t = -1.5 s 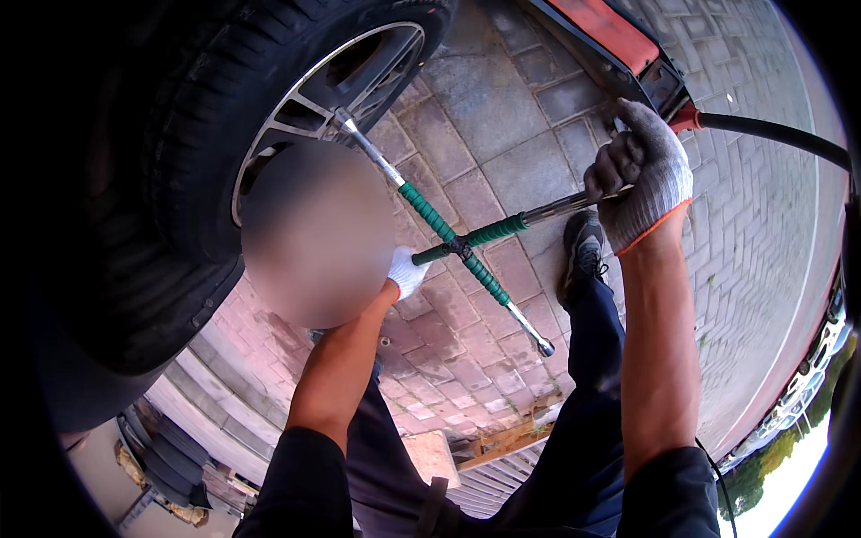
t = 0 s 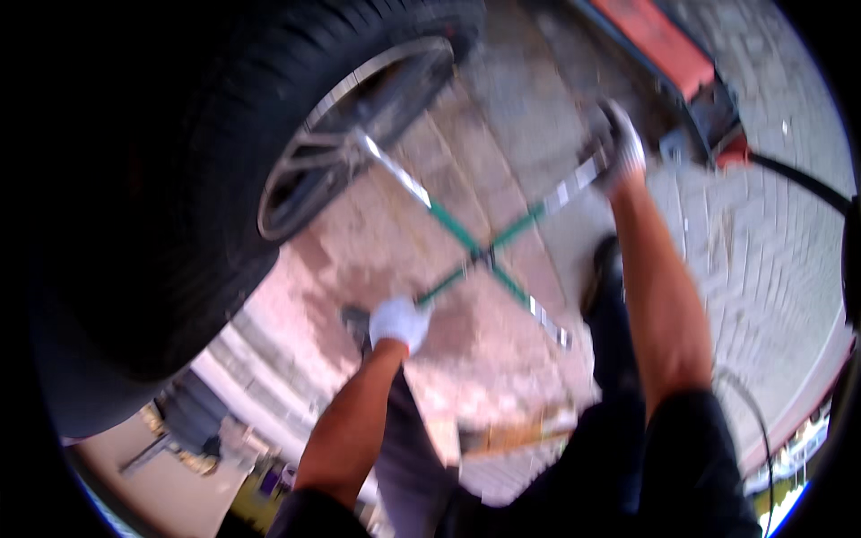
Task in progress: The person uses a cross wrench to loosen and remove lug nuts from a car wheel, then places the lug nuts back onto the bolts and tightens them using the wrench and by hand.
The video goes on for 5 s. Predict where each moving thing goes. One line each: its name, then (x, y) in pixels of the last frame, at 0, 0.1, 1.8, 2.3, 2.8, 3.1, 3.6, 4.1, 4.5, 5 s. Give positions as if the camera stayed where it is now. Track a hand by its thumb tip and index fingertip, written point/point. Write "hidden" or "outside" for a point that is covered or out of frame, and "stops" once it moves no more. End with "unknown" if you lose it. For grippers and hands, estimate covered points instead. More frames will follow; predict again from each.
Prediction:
cross wrench with green grips: (482, 256) (488, 259) (455, 231) (450, 238) (497, 238) (509, 220) (504, 226) stops
handful of metal lug nuts: hidden hidden (414, 301) (414, 301) (414, 301) (414, 301) (381, 307) (341, 230) (344, 304) (338, 316)
left hand: (432, 301)/(412, 311) (437, 292)/(417, 300) (438, 242)/(425, 248) (425, 258)/(406, 270) (417, 279)/(408, 275) (361, 301)/(349, 296) (397, 288)/(389, 293) (350, 203)/(354, 191) (341, 249)/(357, 248) (335, 264)/(353, 272)
right hand: (615, 103)/(605, 120) (633, 118)/(626, 152) (598, 131)/(583, 146) (550, 137)/(551, 136) (599, 185)/(602, 183) (573, 174)/(576, 167) (442, 230)/(444, 220) (368, 211)/(359, 193) (386, 80)/(395, 68) (380, 75)/(387, 64)

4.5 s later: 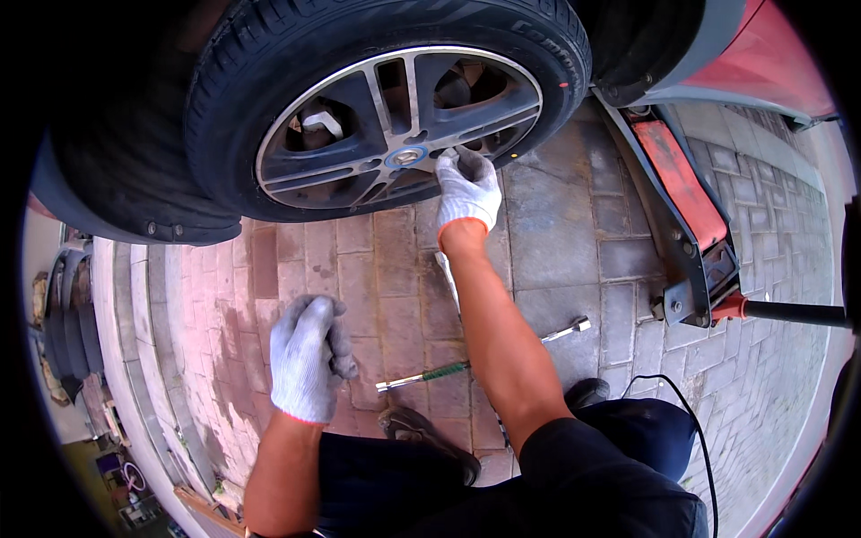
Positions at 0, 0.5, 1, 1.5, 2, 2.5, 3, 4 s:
handful of metal lug nuts: (331, 344) (307, 359) (300, 356) (337, 304) (306, 265) (304, 298) (319, 279) (328, 326)
metal lug nut: hidden hidden hidden hidden (321, 237) (416, 140) (420, 142) (424, 137)
left hand: (324, 294)/(339, 305) (306, 309)/(320, 329) (309, 300)/(329, 307) (322, 288)/(336, 296) (318, 236)/(330, 225) (315, 287)/(318, 265) (327, 253)/(338, 253) (342, 291)/(352, 296)
right hand: (447, 158)/(458, 152) (442, 151)/(452, 146) (444, 158)/(452, 149) (440, 152)/(448, 134) (322, 248)/(324, 233) (417, 137)/(426, 147) (423, 136)/(419, 150) (377, 159)/(391, 162)

